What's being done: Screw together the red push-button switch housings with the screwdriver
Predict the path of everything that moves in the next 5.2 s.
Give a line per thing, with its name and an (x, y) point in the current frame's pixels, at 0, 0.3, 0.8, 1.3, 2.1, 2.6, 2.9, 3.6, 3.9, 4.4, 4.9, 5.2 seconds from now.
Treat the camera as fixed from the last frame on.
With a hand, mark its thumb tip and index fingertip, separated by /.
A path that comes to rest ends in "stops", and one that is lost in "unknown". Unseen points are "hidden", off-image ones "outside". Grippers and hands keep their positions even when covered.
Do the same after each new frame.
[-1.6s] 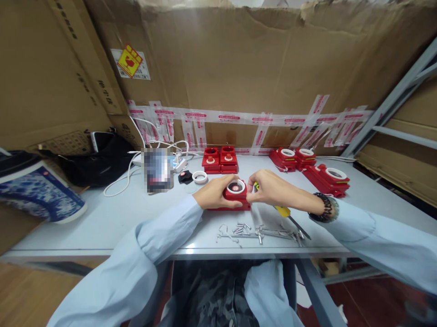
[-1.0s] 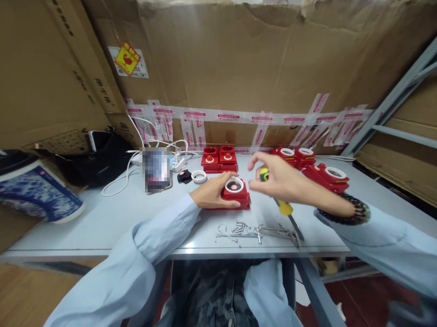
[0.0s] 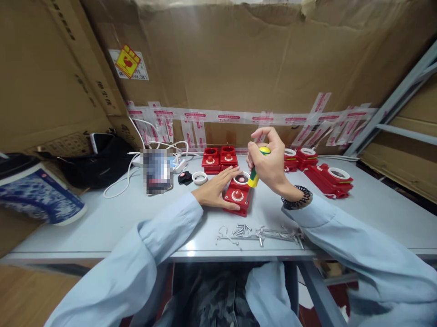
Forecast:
right hand: (251, 144)/(252, 136) (254, 145)/(256, 139) (242, 156)/(261, 164) (246, 166)/(259, 164) (250, 167)/(253, 161) (250, 173)/(241, 155) (251, 168)/(243, 146) (245, 177)/(242, 158) (248, 165)/(244, 148) (249, 171)/(246, 154) (248, 166)/(249, 159) (250, 166)/(253, 155)

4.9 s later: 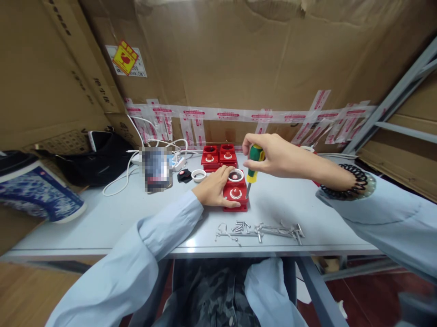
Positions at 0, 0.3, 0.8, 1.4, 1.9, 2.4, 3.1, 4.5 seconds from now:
green and yellow screwdriver: (253, 173) (255, 171) (257, 171) (250, 196) (253, 192) (246, 170) (239, 176) (237, 178)
left hand: (241, 207)/(239, 169) (240, 207)/(239, 169) (240, 207)/(239, 169) (239, 206)/(236, 165) (249, 229)/(242, 222) (229, 207)/(237, 169) (233, 209)/(238, 169) (233, 208)/(239, 169)
right hand: (247, 163)/(249, 156) (249, 163)/(252, 152) (253, 160)/(249, 150) (246, 182)/(239, 170) (247, 179)/(241, 162) (247, 152)/(244, 145) (236, 160)/(235, 157) (230, 168)/(235, 156)

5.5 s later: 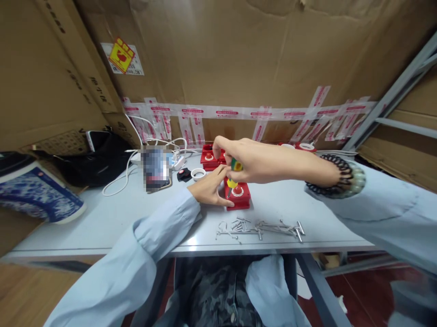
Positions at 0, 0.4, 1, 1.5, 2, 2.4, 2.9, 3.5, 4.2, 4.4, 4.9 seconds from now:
green and yellow screwdriver: (234, 178) (233, 176) (231, 175) (230, 174) (231, 175) (233, 175) (232, 174) (227, 173) (245, 171) (258, 174) (277, 173)
left hand: (233, 206)/(238, 172) (234, 206)/(238, 170) (233, 207)/(237, 171) (234, 206)/(238, 170) (233, 206)/(238, 172) (233, 206)/(237, 169) (233, 206)/(238, 169) (233, 206)/(237, 176) (233, 207)/(237, 165) (232, 208)/(239, 167) (230, 195)/(228, 194)
right hand: (232, 176)/(220, 161) (229, 168)/(225, 158) (228, 172)/(227, 166) (227, 162)/(226, 163) (225, 168)/(222, 158) (226, 163)/(223, 146) (228, 162)/(224, 156) (226, 171)/(221, 160) (241, 154)/(233, 145) (251, 157)/(246, 150) (276, 152)/(276, 146)

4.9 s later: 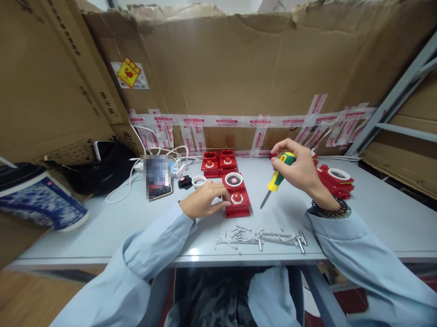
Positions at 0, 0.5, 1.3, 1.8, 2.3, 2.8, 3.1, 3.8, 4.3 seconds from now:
green and yellow screwdriver: (276, 181) (278, 179) (262, 182) (288, 195) (294, 187) (292, 188) (293, 189) (292, 191) (281, 193)
red switch housing cover: (236, 193) (236, 193) (236, 191) (247, 175) (260, 162) (257, 165) (257, 165) (255, 168) (246, 172)
white plastic ring: (234, 180) (234, 180) (233, 180) (242, 163) (256, 150) (253, 155) (253, 155) (250, 159) (239, 168)
small black plastic part: hidden hidden hidden hidden (232, 178) (187, 181) stops
left hand: (230, 203)/(228, 202) (248, 234)/(244, 231) (237, 190)/(236, 174) (246, 175)/(242, 155) (237, 182)/(239, 175) (188, 173)/(189, 171) (193, 173)/(190, 170) (193, 200)/(192, 190) (245, 181)/(244, 157)
right hand: (274, 160)/(274, 154) (273, 163)/(272, 158) (248, 184)/(245, 172) (256, 170)/(264, 180) (268, 161)/(273, 168) (265, 163)/(269, 170) (264, 165)/(271, 171) (262, 166)/(270, 173) (254, 176)/(259, 182)

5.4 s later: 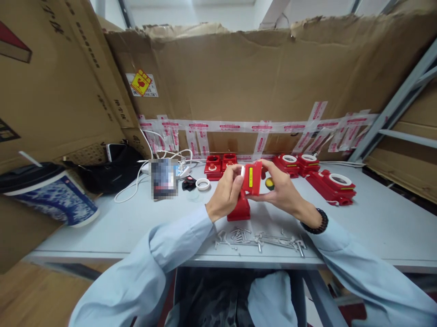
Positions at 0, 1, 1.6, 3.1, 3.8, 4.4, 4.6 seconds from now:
white plastic ring: (242, 174) (240, 180) (242, 177) (239, 180) (201, 180) (206, 184) (208, 186)
left hand: (242, 176)/(246, 171) (235, 170)/(237, 183) (244, 190)/(243, 169) (239, 177)/(239, 179) (206, 186)/(203, 177) (209, 194)/(208, 185) (211, 195)/(209, 186)

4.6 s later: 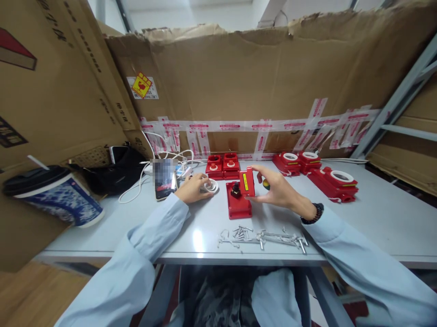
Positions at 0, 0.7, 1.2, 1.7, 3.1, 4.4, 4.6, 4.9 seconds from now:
green and yellow screwdriver: (267, 184) (274, 187) (266, 188) (268, 185) hidden hidden hidden (385, 212)
red switch housing cover: (247, 183) (254, 176) (246, 186) (240, 191) (253, 183) (246, 162) stops
red switch housing base: (239, 202) (239, 202) (239, 202) (239, 202) (253, 197) (247, 172) stops
white plastic ring: (210, 185) (221, 192) (221, 192) (221, 192) (208, 178) (205, 181) stops
left hand: (213, 195)/(211, 186) (239, 195)/(243, 162) (238, 177)/(239, 172) (233, 173)/(233, 175) (209, 182)/(209, 180) (210, 181)/(211, 173) (213, 181)/(213, 173) (214, 183)/(215, 174)
right hand: (249, 197)/(247, 167) (250, 194)/(248, 163) (249, 186)/(241, 182) (249, 182)/(246, 170) (258, 196)/(254, 186) (278, 162)/(283, 151) unknown

